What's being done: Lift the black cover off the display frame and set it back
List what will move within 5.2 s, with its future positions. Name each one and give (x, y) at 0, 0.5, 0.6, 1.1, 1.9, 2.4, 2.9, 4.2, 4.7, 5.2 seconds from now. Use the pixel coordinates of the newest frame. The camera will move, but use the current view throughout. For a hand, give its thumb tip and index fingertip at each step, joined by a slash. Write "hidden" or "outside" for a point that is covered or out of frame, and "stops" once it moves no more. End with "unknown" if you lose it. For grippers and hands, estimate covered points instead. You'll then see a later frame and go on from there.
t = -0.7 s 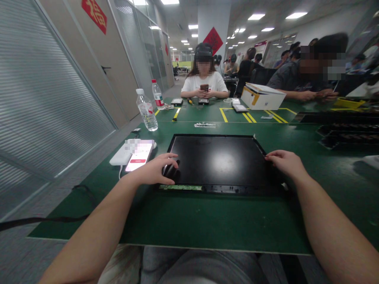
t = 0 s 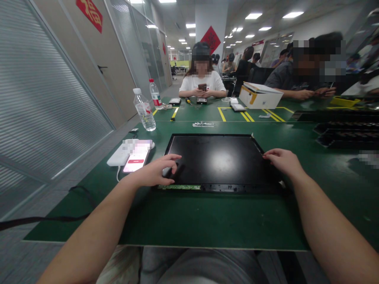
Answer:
left hand: (173, 182)/(171, 177) (174, 182)/(174, 177) (175, 181)/(176, 171) (166, 161)/(170, 158) (162, 161)/(169, 157) (163, 161)/(170, 156) (165, 160)/(166, 156) (164, 152)/(164, 146) (168, 155)/(162, 144) (173, 158)/(167, 146)

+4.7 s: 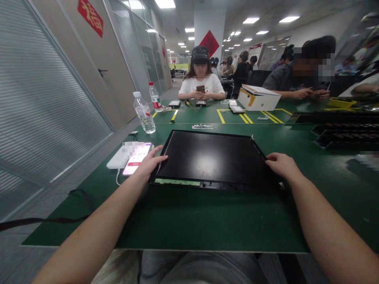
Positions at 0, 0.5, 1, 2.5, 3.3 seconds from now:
left hand: (167, 157)/(162, 146) (172, 160)/(167, 148) (175, 162)/(173, 151) (172, 158)/(171, 147) (172, 154)/(169, 138)
right hand: (267, 162)/(265, 161) (267, 162)/(265, 160) (267, 162)/(265, 160) (266, 162)/(265, 161) (264, 152)/(263, 154)

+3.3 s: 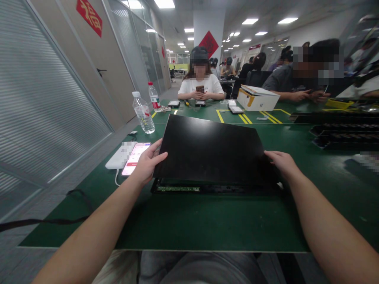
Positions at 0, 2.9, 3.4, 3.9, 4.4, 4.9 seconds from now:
flat black cover panel: (213, 151) (293, 143) stops
left hand: (171, 154)/(169, 138) (177, 171)/(179, 163) stops
right hand: (263, 152)/(262, 154) (309, 153)/(315, 152) unknown

